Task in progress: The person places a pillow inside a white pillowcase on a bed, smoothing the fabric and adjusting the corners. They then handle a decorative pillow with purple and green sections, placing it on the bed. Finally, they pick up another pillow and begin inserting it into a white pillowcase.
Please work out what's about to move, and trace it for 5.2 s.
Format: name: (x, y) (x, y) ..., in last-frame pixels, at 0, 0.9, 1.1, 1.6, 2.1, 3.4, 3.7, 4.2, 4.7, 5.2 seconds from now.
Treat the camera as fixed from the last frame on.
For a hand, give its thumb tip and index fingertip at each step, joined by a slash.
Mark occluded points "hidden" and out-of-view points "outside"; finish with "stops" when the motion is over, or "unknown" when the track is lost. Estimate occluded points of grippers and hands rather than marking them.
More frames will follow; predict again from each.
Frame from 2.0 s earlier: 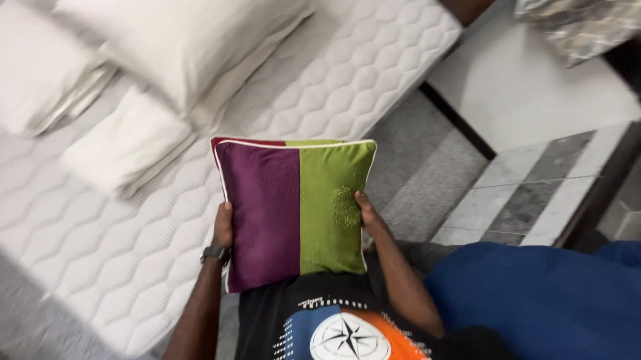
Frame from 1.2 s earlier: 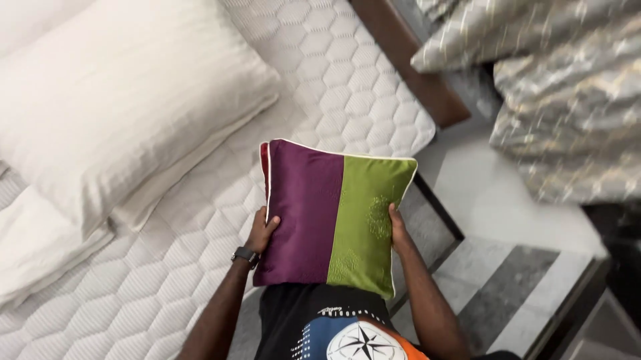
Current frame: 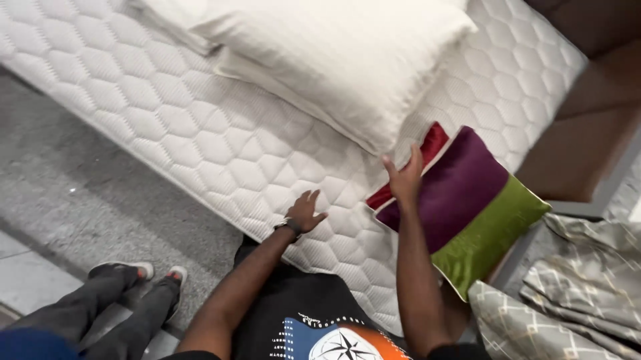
white pillow with striped white pillowcase: (340, 55) (250, 106) (277, 116) (256, 116) (187, 65) (170, 94) (197, 89) (219, 92) (217, 98) (219, 82)
left hand: (325, 214)/(316, 189) (165, 131)/(178, 136) (226, 151)/(224, 152) (234, 168)/(209, 151) (221, 127)/(232, 127) (92, 90)/(88, 63) (138, 108)/(123, 74) (169, 116)/(151, 79) (172, 113)/(154, 85) (194, 116)/(165, 96)
right hand: (385, 159)/(418, 145) (265, 141)/(292, 92) (310, 123)/(336, 106) (306, 93)/(315, 85) (224, 89)/(222, 89) (246, 131)/(242, 129) (264, 134)/(260, 129) (281, 143)/(283, 139) (294, 102)/(301, 84) (292, 98)/(291, 115)

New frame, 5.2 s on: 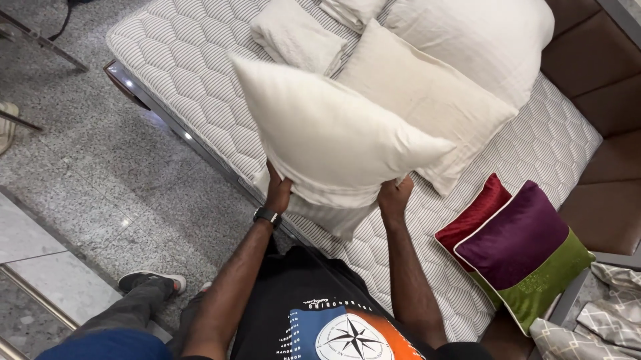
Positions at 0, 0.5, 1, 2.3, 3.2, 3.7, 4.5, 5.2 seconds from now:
white pillow with striped white pillowcase: (330, 145) (333, 182) (319, 178) (314, 189) (316, 188) (314, 192) (319, 190) (311, 158)
left hand: (294, 167)/(269, 146) (266, 178)/(263, 174) (287, 189)/(279, 178) (304, 238)/(303, 237) (313, 218)/(306, 189) (308, 228)/(306, 197) (312, 221)/(296, 191) (303, 169)/(265, 145)
right hand: (391, 167)/(384, 181) (308, 186)/(310, 169) (335, 196)/(339, 184) (343, 228)/(344, 226) (336, 193)/(347, 194) (354, 201)/(360, 206) (409, 210)/(399, 209) (374, 238)/(370, 227)

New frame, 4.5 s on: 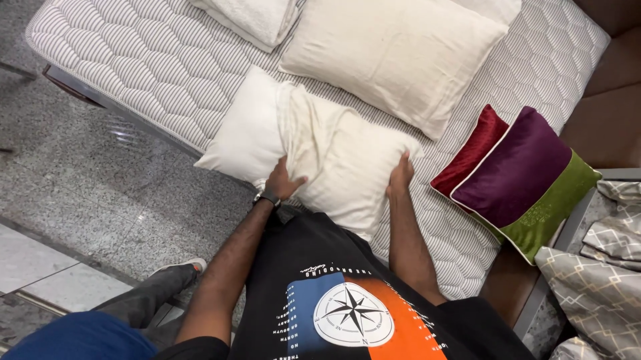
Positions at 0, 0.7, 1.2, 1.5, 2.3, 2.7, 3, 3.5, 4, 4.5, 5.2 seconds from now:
white pillow with striped white pillowcase: (309, 148) (292, 116) (298, 131) (289, 127) (294, 143) (309, 131) (307, 135) (293, 102) (311, 115) (293, 106) (292, 114)
left hand: (307, 181)/(286, 154) (283, 131)/(237, 111) (292, 148)/(282, 135) (292, 136)/(265, 110) (304, 159)/(300, 145) (314, 168)/(307, 158) (315, 184)/(313, 181) (325, 166)/(292, 136) (277, 192)/(275, 180) (286, 151)/(280, 139) (276, 135)/(271, 114)
right hand: (407, 151)/(397, 152) (374, 187)/(369, 176) (369, 184)/(363, 166) (307, 135)/(313, 127) (344, 192)/(350, 189) (373, 177)/(374, 164) (368, 167)/(366, 167) (329, 146)/(326, 148) (320, 216)/(315, 208) (341, 162)/(341, 157) (321, 107)/(328, 101)

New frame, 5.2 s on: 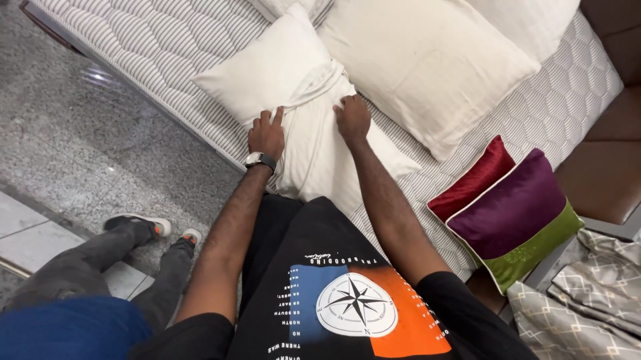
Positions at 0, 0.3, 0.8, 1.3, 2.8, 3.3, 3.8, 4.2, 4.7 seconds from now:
white pillow with striped white pillowcase: (302, 110) (302, 106) (299, 103) (299, 101) (303, 125) (300, 135) (307, 115) (304, 111) (310, 121)
left hand: (282, 130)/(279, 107) (295, 140)/(283, 118) (299, 151)/(300, 148) (313, 156)/(311, 152) (282, 71)/(277, 77) (224, 61)/(225, 69) (295, 150)/(280, 141) (273, 151)/(254, 138) (275, 148)/(264, 144)
right hand: (334, 107)/(342, 103) (339, 107)/(343, 108) (360, 135)/(364, 136) (385, 176)/(392, 175) (341, 171)/(344, 171) (388, 181)/(389, 178) (344, 177)/(352, 186) (325, 190)/(336, 191) (395, 192)/(401, 201)

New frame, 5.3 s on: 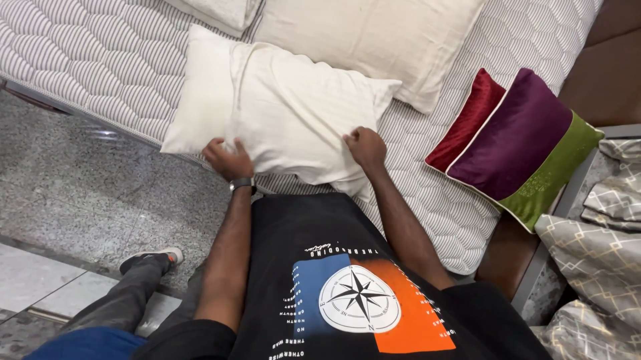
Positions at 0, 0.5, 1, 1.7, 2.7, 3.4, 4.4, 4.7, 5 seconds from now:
white pillow with striped white pillowcase: (278, 108) (279, 106) (279, 107) (285, 108) (284, 107) (282, 96) (230, 87) (227, 88) (226, 91)
left hand: (236, 139)/(221, 140) (288, 132)/(266, 128) (296, 133)/(291, 132) (297, 134)/(298, 133) (300, 143)/(301, 140) (308, 141)/(269, 120) (253, 144)/(228, 138) (250, 147)/(246, 150) (279, 161)/(271, 161)
right hand: (344, 137)/(355, 138) (337, 130)/(343, 133) (363, 145)/(368, 151) (351, 162)/(356, 165) (344, 100)/(360, 86) (326, 96)/(329, 98) (292, 140)/(290, 129) (282, 119)/(282, 112) (288, 120)/(288, 113)

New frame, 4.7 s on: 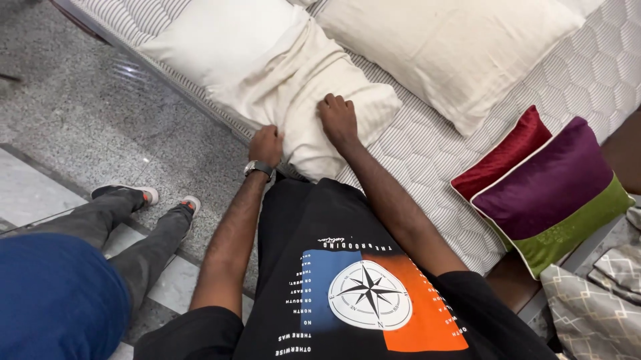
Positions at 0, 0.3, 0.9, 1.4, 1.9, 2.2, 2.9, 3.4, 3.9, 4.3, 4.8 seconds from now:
white pillow with striped white pillowcase: (275, 72) (274, 74) (273, 76) (271, 79) (275, 80) (275, 79) (278, 79) (268, 75) (280, 80) (285, 86) (280, 83)
left hand: (282, 134)/(277, 135) (308, 153)/(300, 152) (294, 123)/(284, 102) (322, 142)/(318, 140) (288, 106)/(277, 87) (283, 95)/(265, 74) (240, 74)/(247, 70) (326, 130)/(315, 113) (312, 131)/(309, 130) (341, 164)/(339, 164) (279, 98)/(265, 73)
right hand: (321, 113)/(322, 106) (326, 115)/(328, 108) (322, 100)/(323, 95) (358, 138)/(356, 135) (361, 143)/(364, 141) (350, 124)/(363, 104) (366, 128)/(370, 110) (358, 133)/(357, 118) (376, 153)/(376, 140) (368, 134)/(375, 124) (369, 138)/(370, 134)

